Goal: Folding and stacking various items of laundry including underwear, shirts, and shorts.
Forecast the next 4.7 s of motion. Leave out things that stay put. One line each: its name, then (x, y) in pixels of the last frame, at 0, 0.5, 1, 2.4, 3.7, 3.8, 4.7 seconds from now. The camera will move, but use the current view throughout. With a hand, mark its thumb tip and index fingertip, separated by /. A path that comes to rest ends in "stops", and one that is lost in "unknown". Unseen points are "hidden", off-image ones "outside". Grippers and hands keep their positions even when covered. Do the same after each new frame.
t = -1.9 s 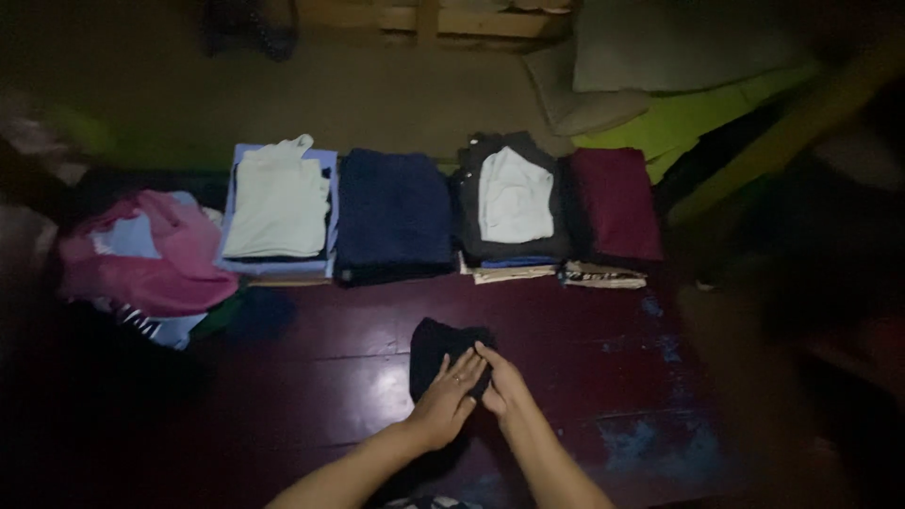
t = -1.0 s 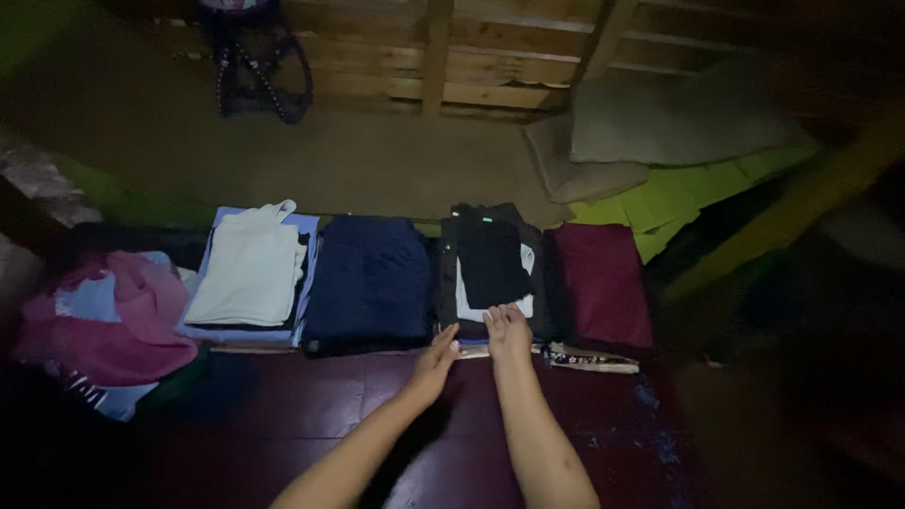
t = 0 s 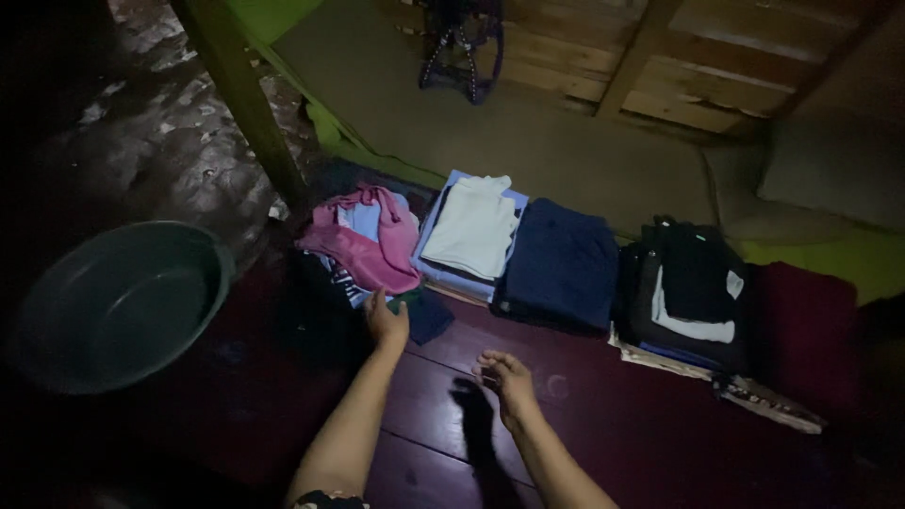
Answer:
pink bra: (365, 249) (355, 244) (399, 271) (467, 378) (468, 374) (465, 376) (463, 382)
left hand: (402, 299)/(383, 282) (372, 284)/(375, 279) (431, 289)/(435, 292) (441, 319)/(432, 297) (454, 382)/(423, 393) (472, 367)/(464, 369) (471, 352)/(462, 358)
right hand: (488, 359)/(486, 354) (456, 380)/(452, 375) (442, 339)/(460, 289) (481, 356)/(485, 345) (486, 365)/(496, 357) (477, 368)/(488, 361) (488, 350)/(481, 350)

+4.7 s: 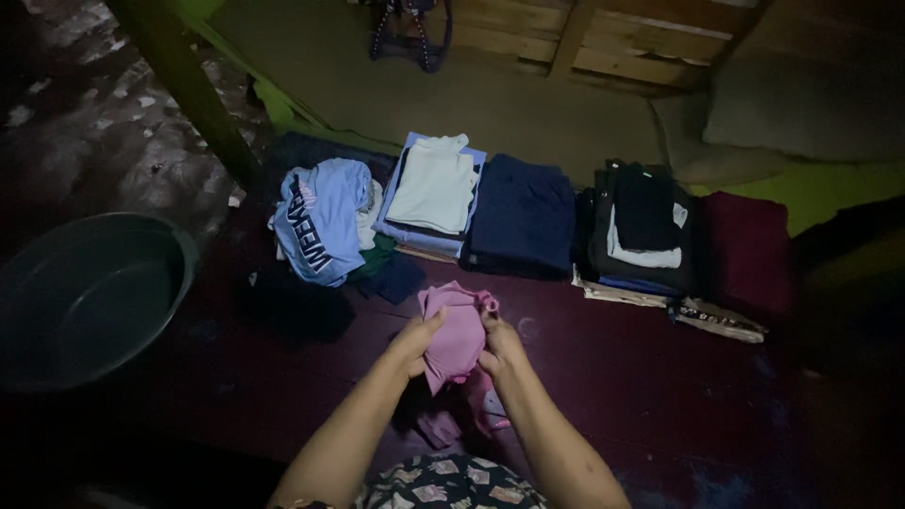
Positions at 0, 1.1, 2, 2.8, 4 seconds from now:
pink bra: (452, 334) (444, 325) (456, 312) (440, 329) (448, 346)
left hand: (458, 305)/(449, 314) (417, 289)/(431, 301) (439, 323)/(450, 334) (434, 311)/(435, 311) (443, 332)/(440, 330)
right hand: (473, 304)/(466, 305) (465, 324)/(462, 324) (474, 309)/(472, 305) (467, 354)/(490, 292) (500, 306)/(483, 299)

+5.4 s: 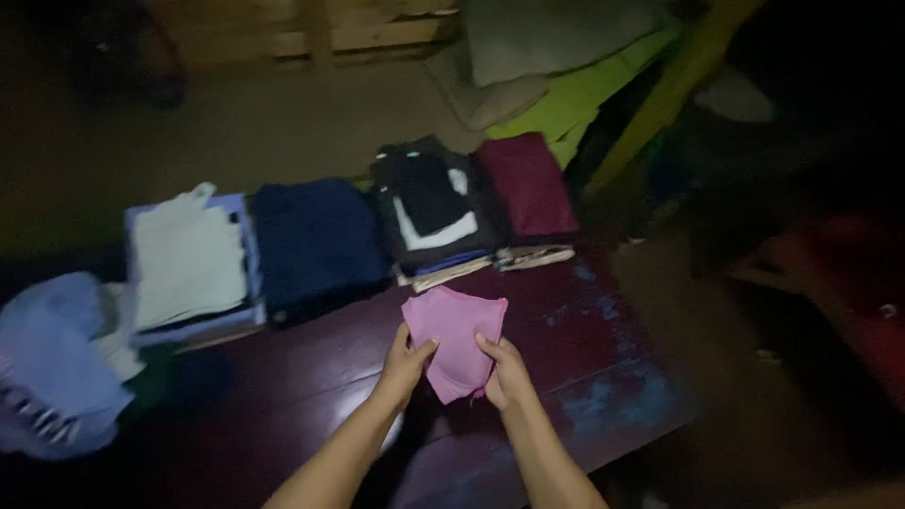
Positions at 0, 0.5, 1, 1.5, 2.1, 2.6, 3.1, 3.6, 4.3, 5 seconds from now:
pink bra: (454, 339) (569, 188) (541, 202) (540, 201) (556, 196) stops
light blue lettered shirt: (59, 365) (59, 365) (59, 365) (59, 365) (59, 365) (59, 365) (67, 371) (49, 378) outside outside
white tank top: (119, 339) (119, 339) (119, 339) (119, 339) (119, 339) (119, 339) (119, 339) (16, 395) (141, 398) (193, 405)
left hand: (444, 337)/(425, 317) (547, 220)/(530, 175) (521, 231)/(528, 213) (523, 235)/(530, 218) (456, 285)/(461, 264) (244, 363)/(235, 345) (95, 395)/(66, 401) (157, 380)/(158, 364) outside/(321, 489) (260, 462)/(252, 465)
right hand: (471, 332)/(470, 327) (586, 187)/(583, 185) (550, 202)/(555, 207) (558, 214)/(564, 190) (460, 266)/(462, 239) (302, 366)/(290, 343) (276, 413)/(264, 394) (294, 415)/(280, 401) (284, 454)/(268, 439) (335, 455)/(322, 419)

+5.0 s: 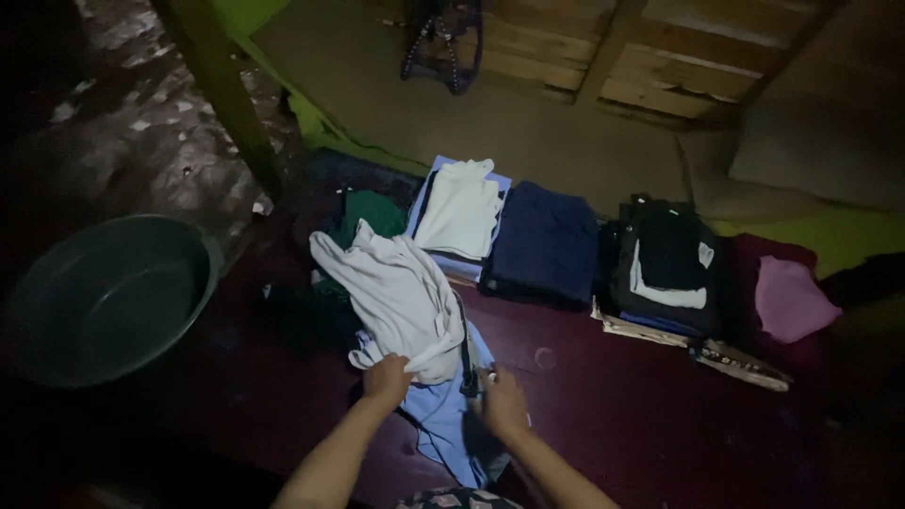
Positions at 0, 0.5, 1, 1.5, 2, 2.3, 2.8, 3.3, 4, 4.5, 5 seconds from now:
light blue lettered shirt: (455, 417) (450, 390) (475, 411) stops
white tank top: (399, 301) (394, 271) (404, 311) (503, 346) (532, 349) (531, 359) (512, 362) (519, 346) (535, 378) (521, 353) (555, 322)
left hand: (417, 371)/(409, 370) (405, 309)/(418, 293) (341, 259)/(356, 257) (432, 336)/(448, 328) (532, 316)/(530, 296) (529, 317)/(539, 312) (491, 303)/(519, 294) (415, 269)/(424, 254) (529, 330)/(536, 324) (475, 315)/(485, 304) (364, 277)/(373, 256)
right hand: (473, 402)/(476, 368) (477, 365)/(488, 339) (416, 341)/(416, 331) (564, 313)/(571, 301) (521, 404)/(525, 399) (539, 355)/(550, 338) (570, 334)/(563, 330) (640, 327)/(640, 323) (570, 356)/(563, 333) (614, 334)/(608, 320) (848, 308)/(838, 295)

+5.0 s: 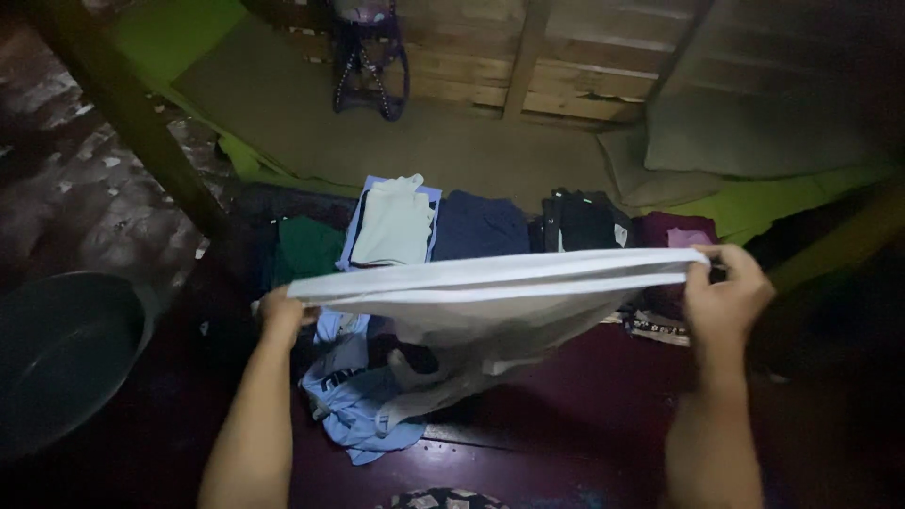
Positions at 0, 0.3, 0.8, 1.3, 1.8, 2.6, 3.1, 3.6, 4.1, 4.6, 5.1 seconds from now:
white tank top: (481, 318) (488, 268) (510, 230) (492, 253) (479, 315) (449, 370) (451, 347) (480, 281) (484, 290) (479, 293) (466, 305)
left hand: (299, 306)/(307, 284) (302, 150)/(300, 149) (273, 130)/(301, 110) (284, 181)/(311, 143) (321, 238)/(324, 240) (364, 385)/(350, 385) (345, 310)/(347, 318) (336, 203)/(348, 199) (371, 222)/(370, 236) (350, 260)/(357, 252) (300, 253)/(302, 245)
right hand: (706, 261)/(697, 251) (794, 201)/(780, 187) (843, 202)/(826, 189) (739, 257)/(750, 226) (636, 271)/(642, 269) (534, 423)/(535, 422) (559, 364)/(557, 353) (636, 277)/(633, 256) (638, 269)/(628, 254) (637, 285)/(644, 265) (673, 295)/(676, 288)

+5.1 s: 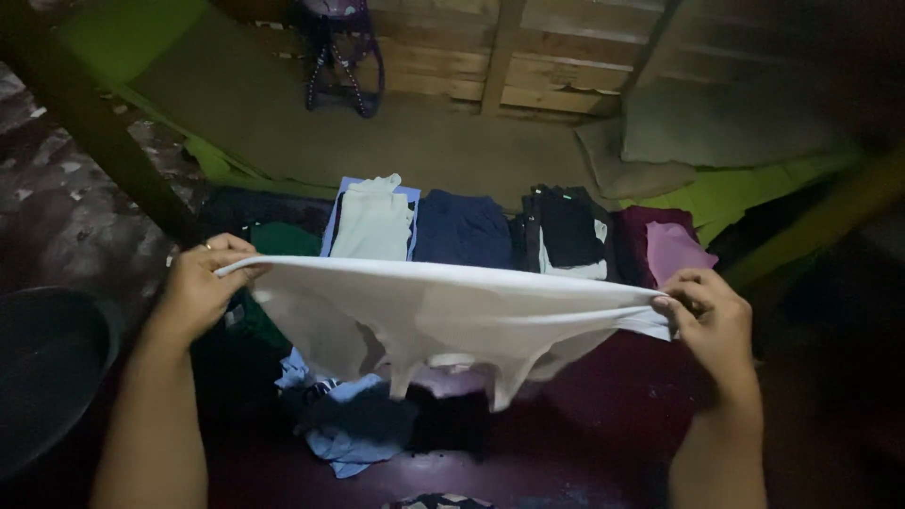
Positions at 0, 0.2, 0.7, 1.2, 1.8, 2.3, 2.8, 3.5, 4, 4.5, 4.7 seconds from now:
white tank top: (445, 318) (439, 330) (462, 333) (487, 336) (490, 368) (490, 345) (476, 413) (471, 389) (474, 389) stops
left hand: (265, 268)/(267, 260) (245, 274)/(245, 279) (460, 285)/(466, 279) (415, 324)/(408, 315) (435, 305)/(441, 282) (437, 392)/(447, 383) (433, 430)/(435, 417) (434, 376)/(413, 367) (435, 391)/(421, 386) (431, 375)/(432, 354) (441, 380)/(427, 348)
right hand: (658, 299)/(660, 292) (670, 309)/(669, 320) (471, 311)/(465, 292) (573, 303)/(576, 300) (567, 303)/(567, 283) (569, 393)/(567, 388) (536, 414)/(532, 404) (516, 356)/(515, 352) stops

